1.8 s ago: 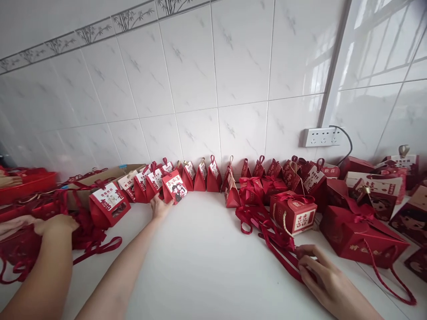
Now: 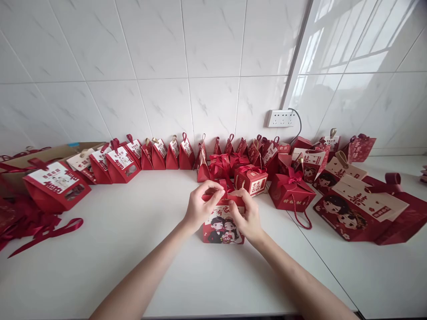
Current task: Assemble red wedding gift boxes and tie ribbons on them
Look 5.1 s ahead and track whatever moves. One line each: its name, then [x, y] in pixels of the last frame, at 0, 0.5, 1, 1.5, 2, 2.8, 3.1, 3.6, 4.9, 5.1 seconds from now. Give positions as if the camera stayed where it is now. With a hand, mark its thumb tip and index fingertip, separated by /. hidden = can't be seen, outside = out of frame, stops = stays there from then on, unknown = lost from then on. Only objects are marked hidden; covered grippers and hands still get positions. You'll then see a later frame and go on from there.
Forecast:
red gift box with bride and groom picture: [223, 222] [221, 226] [221, 227] [222, 229] [222, 230] [223, 228] [222, 229] [223, 229] [224, 222] [238, 199]
left hand: [223, 191]/[222, 193] [219, 205]/[228, 190] [222, 206]/[226, 190] [222, 208]/[227, 189] [222, 208]/[227, 189] [224, 204]/[226, 188] [225, 205]/[227, 188] [225, 205]/[228, 189] [222, 201]/[219, 184] [224, 202]/[212, 183]
right hand: [231, 200]/[229, 201] [230, 202]/[228, 204] [231, 204]/[228, 204] [233, 203]/[230, 203] [232, 204]/[230, 203] [232, 204]/[231, 202] [231, 203]/[231, 204] [232, 203]/[231, 204] [234, 204]/[235, 193] [254, 188]/[256, 188]

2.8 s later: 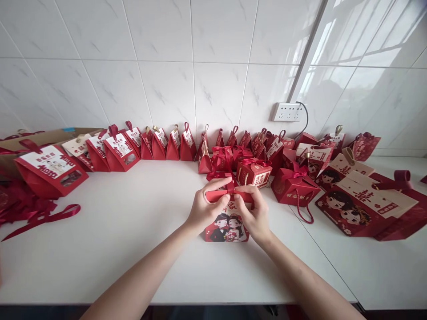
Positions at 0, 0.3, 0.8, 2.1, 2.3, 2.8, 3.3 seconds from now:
red gift box with bride and groom picture: [227, 220] [226, 220] [227, 220] [228, 213] [242, 191] [249, 180] [236, 189]
left hand: [229, 195]/[231, 180] [230, 196]/[232, 179] [230, 196]/[233, 180] [226, 192]/[223, 175] [228, 194]/[215, 175] [232, 201]/[221, 177] unknown
right hand: [237, 195]/[236, 194] [236, 195]/[236, 196] [237, 195]/[236, 195] [239, 196]/[240, 185] [260, 181]/[261, 181] [270, 182]/[267, 173] [258, 181]/[249, 195]

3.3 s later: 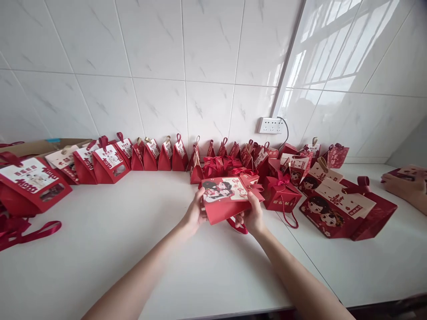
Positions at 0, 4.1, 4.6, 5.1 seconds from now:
red gift box with bride and groom picture: [227, 197] outside outside outside
right hand: [246, 189]/[239, 203] outside unknown

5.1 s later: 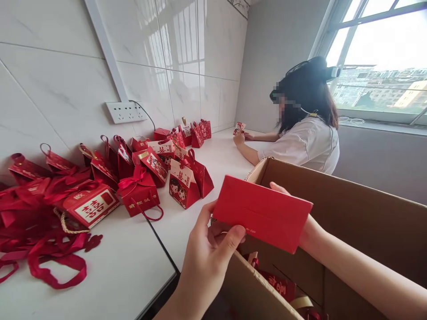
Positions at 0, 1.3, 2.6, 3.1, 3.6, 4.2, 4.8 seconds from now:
red gift box with bride and groom picture: [262, 213] [239, 251] hidden hidden hidden hidden hidden
left hand: [240, 224]/[232, 206] [243, 262]/[240, 237] outside/[8, 304] unknown
right hand: [268, 182]/[252, 195] [241, 247]/[256, 257] unknown

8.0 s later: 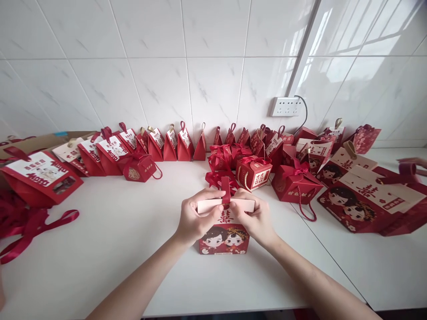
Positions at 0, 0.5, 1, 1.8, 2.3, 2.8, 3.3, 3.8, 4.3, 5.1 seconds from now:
red gift box with cream flap and cartoon couple faces: [224, 227] [224, 228] [216, 215] [239, 189] [239, 189] [246, 199] [227, 171] [229, 192] [236, 184] [251, 206]
left hand: [224, 206]/[225, 195] [223, 203]/[225, 195] [209, 189]/[203, 177] [220, 205]/[210, 176] [231, 214]/[213, 182] [236, 226]/[220, 191] [211, 194]/[211, 182] [211, 185]/[224, 203] [214, 189]/[217, 185] [225, 202]/[237, 205]
right hand: [230, 202]/[232, 213] [227, 203]/[232, 212] [226, 203]/[224, 202] [242, 188]/[243, 180] [237, 188]/[233, 185] [233, 192]/[232, 198] [246, 181]/[244, 191] [251, 176]/[247, 186] [259, 176]/[252, 176] [250, 179]/[246, 188]

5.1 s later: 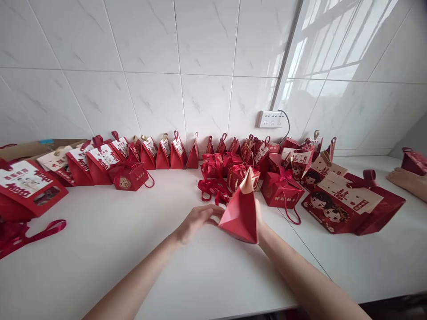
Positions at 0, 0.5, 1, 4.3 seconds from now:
red gift box with cream flap and cartoon couple faces: [242, 213] [255, 226] [227, 197] hidden
left hand: [217, 210]/[228, 212] [234, 228]/[241, 227] [211, 209]/[201, 188] [229, 226]/[233, 228]
right hand: [239, 188]/[236, 196] [248, 191]/[238, 199] unknown

